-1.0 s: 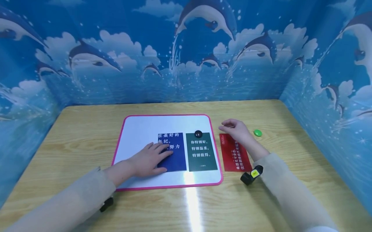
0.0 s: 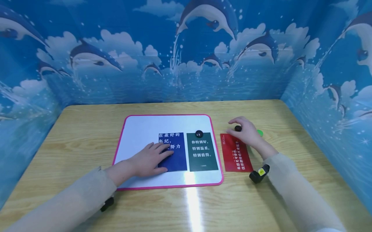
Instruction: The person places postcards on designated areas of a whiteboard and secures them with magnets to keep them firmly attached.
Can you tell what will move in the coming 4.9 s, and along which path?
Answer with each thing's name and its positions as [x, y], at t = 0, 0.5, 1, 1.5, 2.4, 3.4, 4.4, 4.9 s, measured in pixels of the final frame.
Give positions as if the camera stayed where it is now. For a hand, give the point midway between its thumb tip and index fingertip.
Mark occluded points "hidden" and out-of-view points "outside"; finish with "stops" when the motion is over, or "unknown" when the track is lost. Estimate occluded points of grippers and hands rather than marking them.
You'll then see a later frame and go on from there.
round green magnet: [260, 133] [260, 133] [260, 133] [260, 133] [258, 133] [235, 125] [185, 131] [175, 131]
right hand: [228, 127] [236, 128] [244, 129] [252, 132] [260, 134] [235, 126] [184, 133] [174, 132]

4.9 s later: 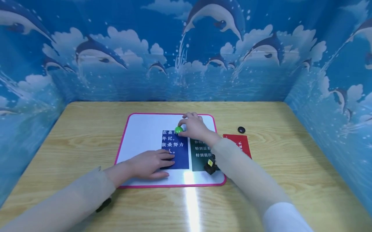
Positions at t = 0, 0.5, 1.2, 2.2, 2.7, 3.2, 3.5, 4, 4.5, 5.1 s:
red postcard: [241, 145] [241, 145] [241, 145] [241, 145] [241, 145] [241, 145] [241, 145] [241, 145] [241, 145] [244, 152]
right hand: [178, 131] [174, 132] [176, 132] [190, 131] [197, 132] [208, 134] [218, 136] [236, 141] [243, 142] [243, 139]

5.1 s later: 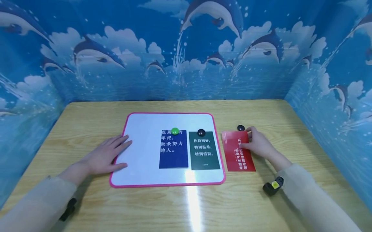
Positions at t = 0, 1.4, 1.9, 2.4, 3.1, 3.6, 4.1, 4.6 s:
red postcard: [238, 151] [236, 143] [220, 139] [204, 138] [172, 142] [159, 144] [153, 148] [148, 149]
right hand: [243, 138] [246, 127] [228, 122] [214, 122] [183, 123] [169, 126] [164, 129] [160, 129]

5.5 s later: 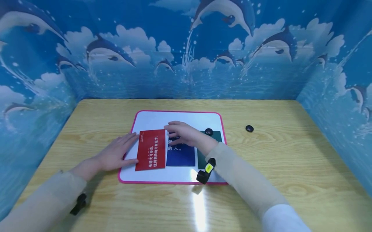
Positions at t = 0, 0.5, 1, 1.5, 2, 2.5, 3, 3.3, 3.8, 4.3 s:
right hand: [166, 125] [177, 120] [197, 115] [211, 115] [226, 117] [239, 121] [246, 124] [249, 125] stops

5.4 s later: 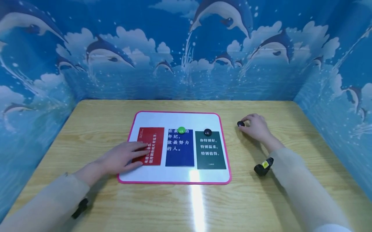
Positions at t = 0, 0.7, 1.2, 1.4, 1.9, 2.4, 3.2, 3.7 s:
round black magnet: [241, 124] [201, 116] [189, 119] [183, 120] [166, 123] [155, 124] [152, 129] [152, 130]
right hand: [240, 125] [200, 117] [188, 120] [182, 121] [164, 124] [152, 126] [150, 129] [150, 130]

